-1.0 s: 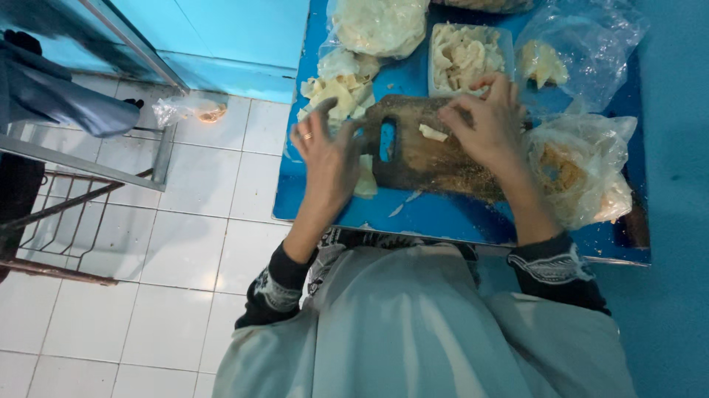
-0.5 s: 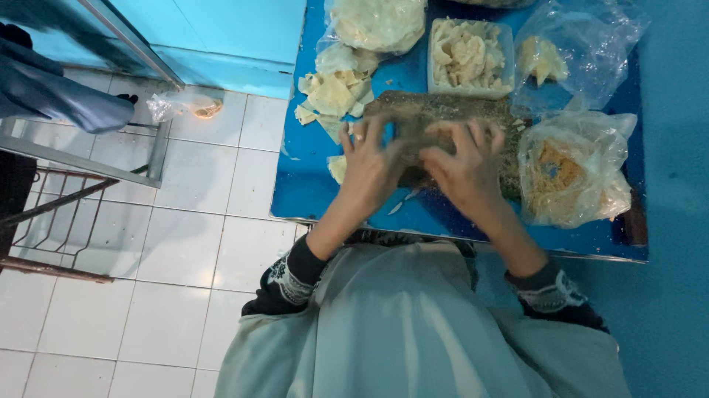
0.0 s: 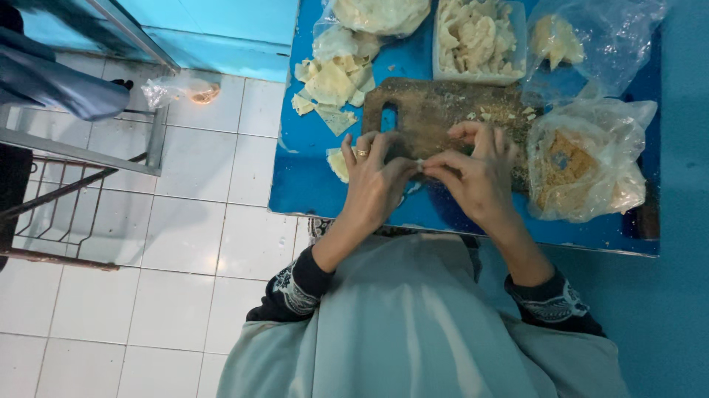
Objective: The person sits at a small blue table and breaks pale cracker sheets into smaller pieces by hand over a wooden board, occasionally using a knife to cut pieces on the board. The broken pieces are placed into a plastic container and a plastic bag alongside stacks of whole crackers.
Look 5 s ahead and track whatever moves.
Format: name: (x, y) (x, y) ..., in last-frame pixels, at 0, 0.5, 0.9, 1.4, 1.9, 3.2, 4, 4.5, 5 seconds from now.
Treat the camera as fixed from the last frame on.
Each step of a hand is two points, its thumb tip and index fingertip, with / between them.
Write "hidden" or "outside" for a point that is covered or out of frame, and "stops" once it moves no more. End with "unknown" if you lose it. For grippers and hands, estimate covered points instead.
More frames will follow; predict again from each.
small rolled pale sheet piece: (420, 165) (423, 151) (420, 149) (424, 148) (427, 164) hidden hidden hidden hidden
flat pale yellow sheet piece: (338, 164) (338, 164) (338, 164) (338, 164) (338, 164) (362, 159) (408, 165) (454, 150) (446, 149)
left hand: (412, 173)/(412, 166) (414, 153)/(408, 144) (413, 153)/(408, 144) (376, 142)/(375, 133) (416, 171)/(418, 149) (352, 155)/(344, 147) (375, 153)/(372, 136) (360, 164)/(355, 152) (411, 174)/(414, 163)
right hand: (427, 173)/(432, 167) (430, 156)/(432, 145) (428, 154)/(432, 146) (440, 143)/(439, 134) (438, 168)/(436, 160) outside (440, 155)/(445, 120) (452, 158)/(452, 136) (461, 154)/(464, 137)

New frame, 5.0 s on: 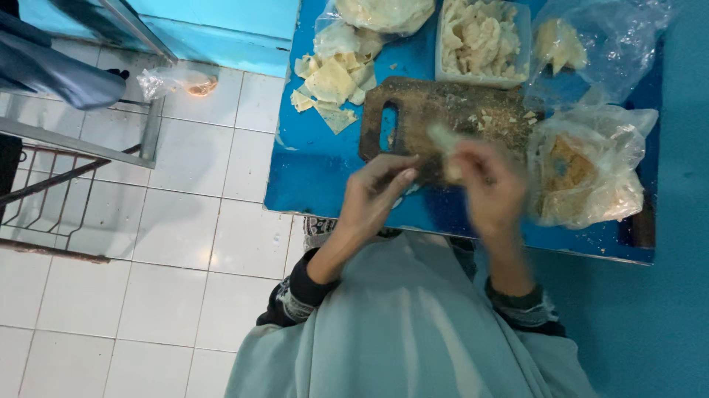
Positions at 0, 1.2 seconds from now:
right hand: (461, 156)/(465, 139) (440, 169)/(450, 128)

